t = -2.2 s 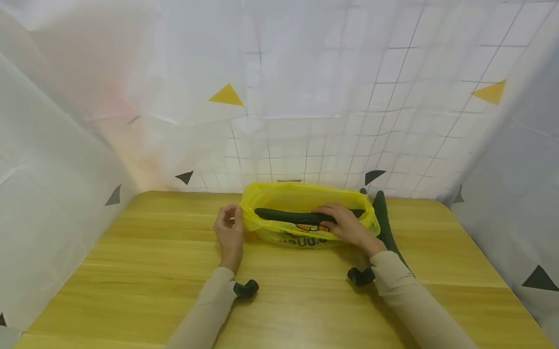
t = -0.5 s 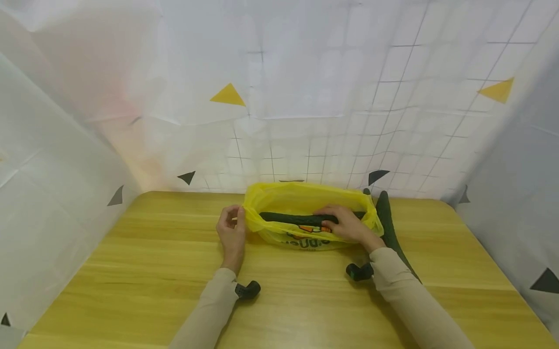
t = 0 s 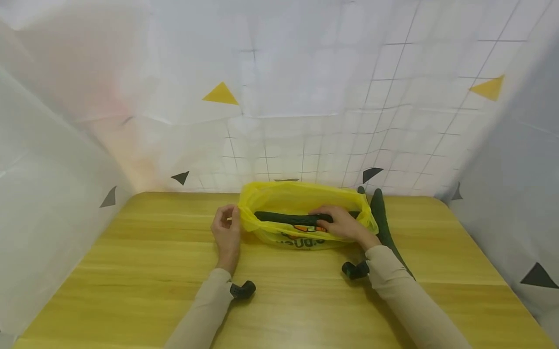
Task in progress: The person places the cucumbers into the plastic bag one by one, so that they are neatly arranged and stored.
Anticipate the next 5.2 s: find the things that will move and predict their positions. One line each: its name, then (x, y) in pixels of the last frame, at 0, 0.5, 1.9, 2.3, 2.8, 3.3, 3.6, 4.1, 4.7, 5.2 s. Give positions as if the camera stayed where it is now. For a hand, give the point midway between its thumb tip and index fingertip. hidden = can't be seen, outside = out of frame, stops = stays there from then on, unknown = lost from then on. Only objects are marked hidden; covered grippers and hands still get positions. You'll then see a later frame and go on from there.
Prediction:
right hand: (318, 219) (318, 219) (336, 215) (347, 216) (360, 217) (372, 216) (378, 215) (387, 212) (392, 212) (393, 213)

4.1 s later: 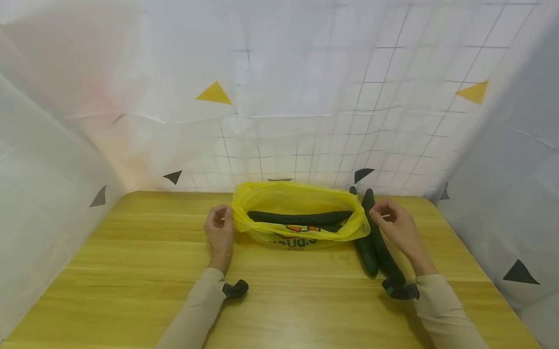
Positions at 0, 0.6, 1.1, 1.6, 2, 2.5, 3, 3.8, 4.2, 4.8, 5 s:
thick curved dark green cucumber: (377, 239) (377, 239) (377, 239) (377, 239) (377, 239) (377, 239) (377, 239) (379, 239) (382, 233) (384, 221) (383, 219)
right hand: (378, 211) (382, 212) (383, 213) (383, 217) (377, 222) (379, 222) (379, 223) (380, 222) (386, 217) (389, 211) (390, 209)

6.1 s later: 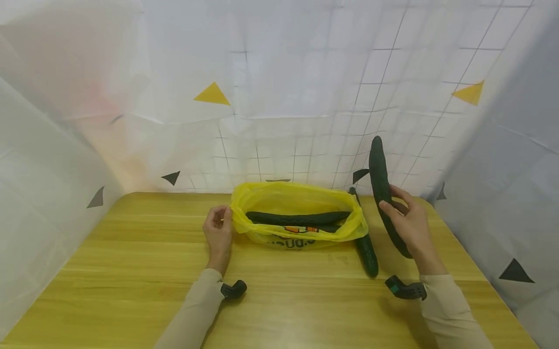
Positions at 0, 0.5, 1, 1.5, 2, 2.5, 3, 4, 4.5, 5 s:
thick curved dark green cucumber: (383, 200) (374, 190) (358, 174) (341, 158) (324, 167) (318, 180) (315, 189) (306, 198) (303, 201) (300, 206)
right hand: (391, 193) (383, 190) (367, 179) (351, 169) (333, 176) (327, 185) (320, 191) (312, 199) (309, 202) (305, 207)

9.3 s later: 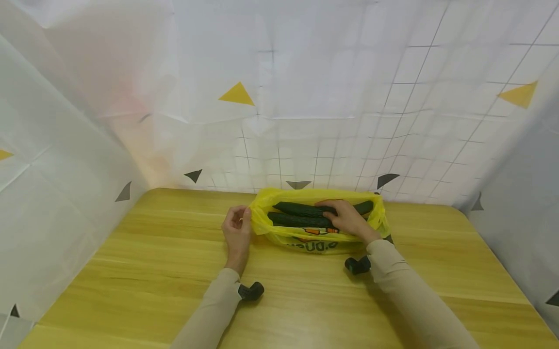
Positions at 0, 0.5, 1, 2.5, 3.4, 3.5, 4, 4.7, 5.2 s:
right hand: (324, 210) (325, 210) (325, 210) (361, 207) (390, 220) (392, 222) (401, 230) (404, 239) (399, 239)

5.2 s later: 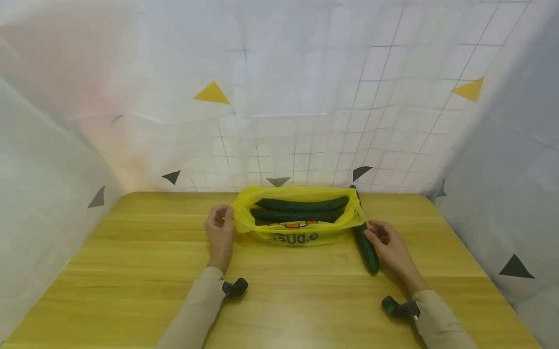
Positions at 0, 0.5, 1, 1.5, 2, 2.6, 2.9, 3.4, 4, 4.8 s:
long straight dark green cucumber: (362, 232) (362, 232) (362, 232) (365, 231) (370, 230) (376, 220) (379, 212) (385, 194) (387, 181) (380, 173)
right hand: (374, 227) (368, 227) (367, 228) (369, 228) (377, 224) (387, 219) (391, 214) (395, 204) (391, 195) (380, 187)

